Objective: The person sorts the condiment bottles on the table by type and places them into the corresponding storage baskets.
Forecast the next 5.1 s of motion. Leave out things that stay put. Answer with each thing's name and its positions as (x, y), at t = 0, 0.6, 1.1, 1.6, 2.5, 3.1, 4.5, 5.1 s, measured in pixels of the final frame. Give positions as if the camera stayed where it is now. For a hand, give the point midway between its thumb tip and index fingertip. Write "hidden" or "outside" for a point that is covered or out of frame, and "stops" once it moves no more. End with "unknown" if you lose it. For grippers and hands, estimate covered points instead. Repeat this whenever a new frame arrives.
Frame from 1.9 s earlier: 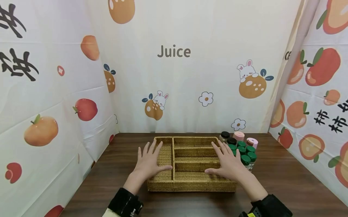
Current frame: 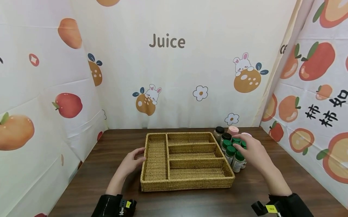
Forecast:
green-capped spice bottle: (237, 163) (237, 163) (238, 163) (238, 164) (238, 165) (238, 165) (203, 141) (180, 143)
right hand: (234, 142) (238, 152) (239, 157) (239, 159) (239, 161) (241, 159) (204, 134) (179, 139)

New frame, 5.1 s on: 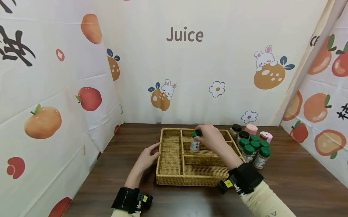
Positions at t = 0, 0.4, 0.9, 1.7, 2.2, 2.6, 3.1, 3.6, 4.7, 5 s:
green-capped spice bottle: (196, 140) (189, 143) stops
right hand: (195, 136) (188, 139) (186, 142) (187, 139) (203, 136) (220, 139) (250, 141) (266, 148) (267, 154) (260, 146)

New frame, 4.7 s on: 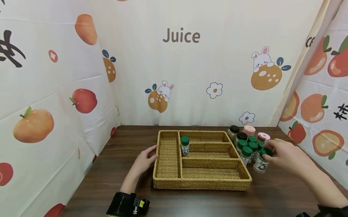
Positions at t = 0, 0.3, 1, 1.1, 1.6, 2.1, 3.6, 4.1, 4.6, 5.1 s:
green-capped spice bottle: (263, 160) (257, 154) (205, 142) (202, 142) (194, 147) stops
green-capped spice bottle: (260, 147) (260, 147) (260, 147) (260, 147) (260, 147) (260, 147) (260, 147) (258, 154) (261, 158) (264, 161)
right hand: (265, 155) (258, 147) (207, 137) (203, 138) (193, 143) (192, 142) (255, 139) (265, 146) (266, 152) (265, 153)

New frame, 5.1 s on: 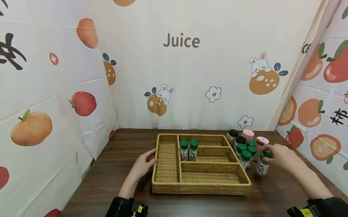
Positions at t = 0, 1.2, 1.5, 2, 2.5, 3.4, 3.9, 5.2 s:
green-capped spice bottle: (264, 163) (217, 146) (207, 148) (202, 151) stops
right hand: (264, 157) (218, 141) (207, 145) (202, 147) (201, 148) (201, 150) (211, 144) (246, 159)

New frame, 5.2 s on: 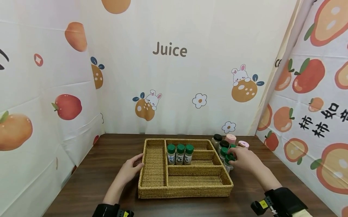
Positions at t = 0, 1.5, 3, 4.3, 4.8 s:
green-capped spice bottle: (228, 163) (221, 149) (197, 155) stops
right hand: (229, 161) (222, 145) (196, 150) stops

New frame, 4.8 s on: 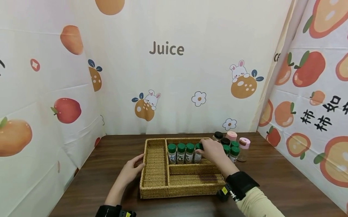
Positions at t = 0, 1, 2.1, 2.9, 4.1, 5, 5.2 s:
green-capped spice bottle: (226, 151) (226, 151) (226, 151) (224, 155) (217, 144) (205, 153) (205, 153)
right hand: (199, 150) (236, 142) (237, 145) (226, 151) (218, 139) (206, 148) (207, 148)

